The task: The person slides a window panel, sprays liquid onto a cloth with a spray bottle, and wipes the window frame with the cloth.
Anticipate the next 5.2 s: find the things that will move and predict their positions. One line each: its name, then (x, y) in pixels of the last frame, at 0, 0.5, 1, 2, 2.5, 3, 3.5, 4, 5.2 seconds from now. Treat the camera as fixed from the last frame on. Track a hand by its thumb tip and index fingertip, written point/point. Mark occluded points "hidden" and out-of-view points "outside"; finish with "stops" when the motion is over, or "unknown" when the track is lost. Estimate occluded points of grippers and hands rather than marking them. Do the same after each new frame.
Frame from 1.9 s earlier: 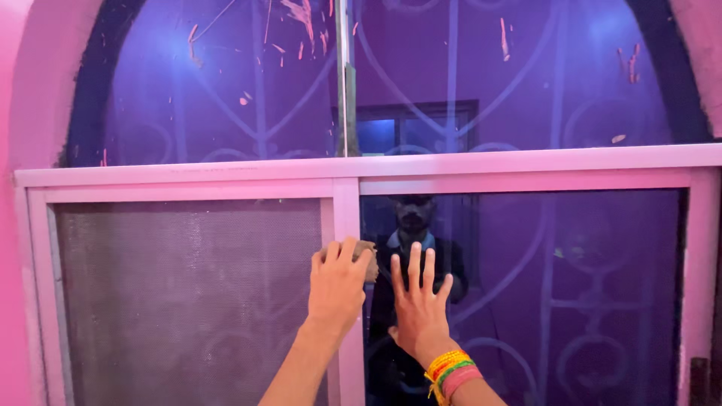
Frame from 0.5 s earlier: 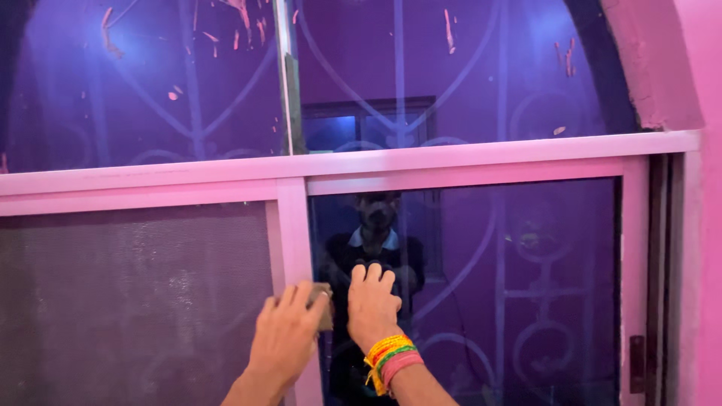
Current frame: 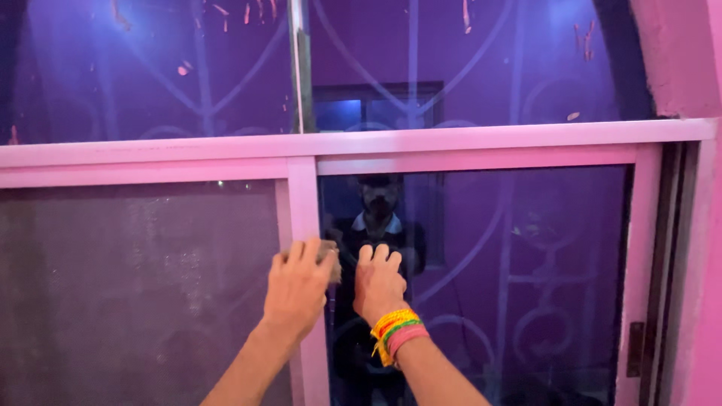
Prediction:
brown cloth: (328, 262) (325, 238) (326, 245) (327, 241) (328, 250) (326, 249) (327, 251) (324, 236) (322, 241)
left hand: (319, 288)/(331, 253) (316, 255)/(327, 238) (321, 256)/(325, 244) (314, 262)/(326, 237) (313, 267)/(328, 241) (311, 275)/(323, 244) (315, 271)/(328, 246) (313, 261)/(323, 237) (313, 256)/(324, 238)
right hand: (366, 294)/(367, 260) (362, 291)/(368, 256) (359, 295)/(352, 211) (366, 307)/(352, 240) (368, 303)/(353, 241) (369, 300)/(354, 241) (364, 311)/(351, 243) (362, 312)/(350, 242) (360, 249)/(348, 184)

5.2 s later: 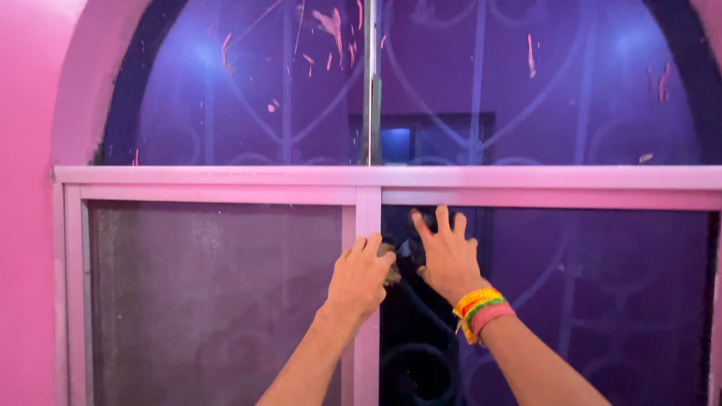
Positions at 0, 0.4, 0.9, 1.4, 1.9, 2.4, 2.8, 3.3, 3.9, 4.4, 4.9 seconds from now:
brown cloth: (388, 263) (388, 244) (389, 235) (388, 227) (391, 222) (391, 225) (391, 259) (391, 258) (386, 228) (386, 222) (386, 216)
left hand: (379, 276)/(391, 260) (376, 260)/(391, 242) (377, 252)/(393, 229) (378, 244)/(391, 220) (377, 240)/(390, 215) (383, 237)/(388, 219) (375, 277)/(394, 254) (376, 282)/(394, 255) (378, 240)/(384, 232) (384, 238)/(389, 220) (376, 232)/(387, 210)
right hand: (422, 273)/(415, 211) (425, 264)/(416, 207) (424, 266)/(413, 205) (425, 258)/(412, 203) (421, 275)/(412, 210) (421, 277)/(412, 211) (415, 280)/(412, 210) stops

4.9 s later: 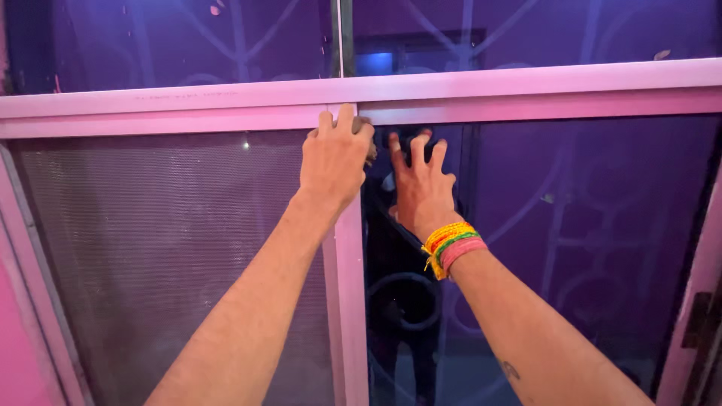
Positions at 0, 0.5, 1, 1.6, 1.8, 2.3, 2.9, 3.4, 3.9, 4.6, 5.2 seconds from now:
brown cloth: (365, 139) (365, 145) (364, 147) (369, 244) (378, 226) (399, 144) (398, 65) (343, 110) (368, 97) (391, 90) (430, 205)
left hand: (355, 158)/(366, 131) (353, 168)/(365, 141) (353, 179)/(367, 152) (361, 252)/(368, 236) (357, 239)/(371, 221) (378, 150)/(368, 85) (302, 127)/(317, 78) (321, 125)/(323, 79) (337, 136)/(326, 76) (336, 137)/(323, 70) (384, 234)/(371, 169)
right hand: (396, 212)/(394, 134) (394, 214)/(393, 135) (395, 211)/(394, 133) (401, 246)/(396, 180) (394, 248)/(390, 197) (397, 172)/(403, 131) (396, 86)/(407, 44) (344, 139)/(338, 97) (368, 111)/(372, 69) (392, 116)/(391, 68) (441, 222)/(429, 196)

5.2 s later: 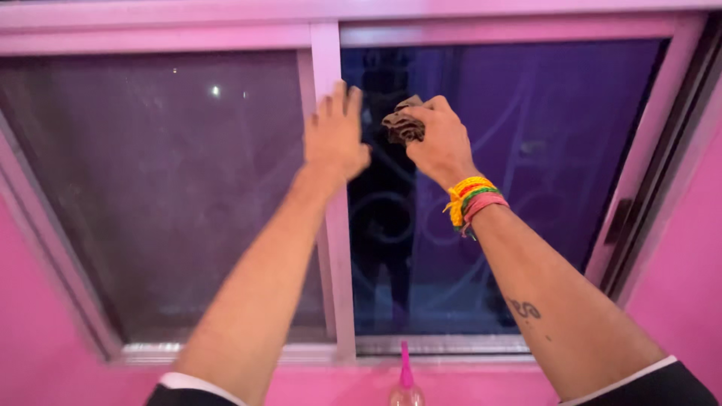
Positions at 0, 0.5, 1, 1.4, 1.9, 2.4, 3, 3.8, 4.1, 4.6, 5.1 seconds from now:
brown cloth: (404, 123) (406, 281) (403, 341) (386, 346) (383, 361) (368, 324) (334, 291) (328, 103) (328, 68) (412, 54) (557, 52)
clear spray bottle with pink nozzle: (406, 390) (406, 390) (406, 390) (406, 402) (401, 398) (413, 327) (404, 266) (466, 176) (445, 149) (563, 142) outside
left hand: (364, 152)/(352, 90) (407, 306)/(391, 278) (405, 358)/(400, 336) (400, 363)/(387, 343) (397, 376)/(381, 356) (369, 316)/(374, 312) (326, 284)/(354, 265) (323, 119)/(315, 96) (325, 86)/(308, 72) (412, 78)/(380, 66) (564, 78)/(513, 44)
right hand: (414, 138)/(403, 115) (413, 290)/(407, 274) (416, 337)/(413, 333) (391, 387)/(408, 369) (397, 384)/(403, 376) (411, 281)/(416, 276) (386, 184)/(400, 172) (425, 82)/(415, 66) (397, 30)/(401, 49) (498, 26)/(499, 37) (712, 2)/(705, 15)

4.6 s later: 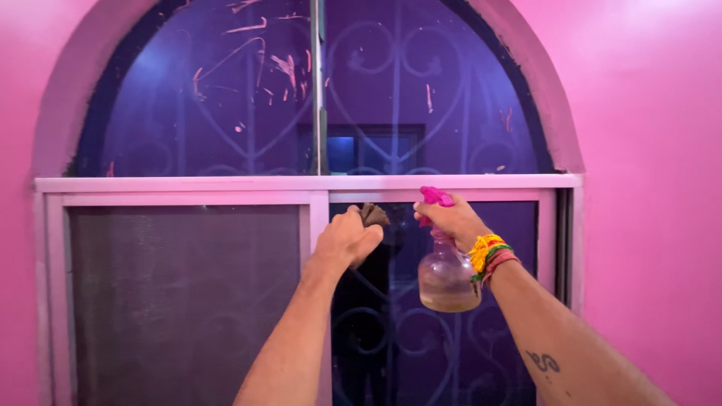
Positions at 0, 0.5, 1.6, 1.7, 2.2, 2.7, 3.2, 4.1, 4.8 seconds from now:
brown cloth: (371, 218) (446, 217) (380, 233) (356, 225) (338, 222) (503, 217) (462, 279) outside outside
clear spray bottle with pink nozzle: (447, 265) (552, 259) (468, 259) (433, 261) (432, 269) (601, 265) (548, 332) outside outside
left hand: (371, 231)/(355, 222) (448, 231)/(426, 211) (383, 243)/(360, 223) (357, 240)/(336, 221) (333, 238)/(315, 213) (497, 240)/(477, 203) (459, 294)/(445, 272) outside outside
right hand: (415, 204)/(418, 208) (514, 197)/(515, 201) (404, 201)/(409, 205) (374, 204)/(380, 208) (394, 198)/(399, 205) (554, 201)/(558, 207) (496, 272)/(498, 280) outside outside

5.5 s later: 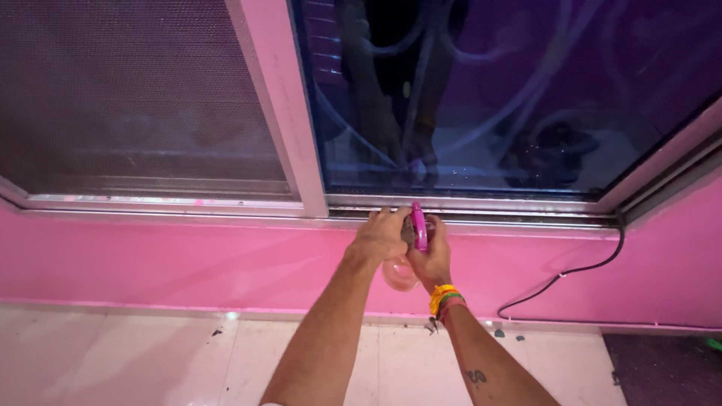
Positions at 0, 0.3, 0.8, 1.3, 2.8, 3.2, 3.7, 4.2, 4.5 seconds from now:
brown cloth: (407, 231) (413, 234) (412, 215) (428, 109) hidden hidden hidden hidden hidden
clear spray bottle with pink nozzle: (403, 264) (408, 271) (420, 281) hidden hidden hidden hidden hidden hidden
left hand: (402, 249)/(408, 209) (407, 258)/(411, 216) (409, 229)/(409, 201) (423, 105)/(412, 73) unknown
right hand: (410, 243)/(426, 215) (414, 248)/(423, 220) (410, 237)/(428, 199) (442, 117)/(434, 75) unknown

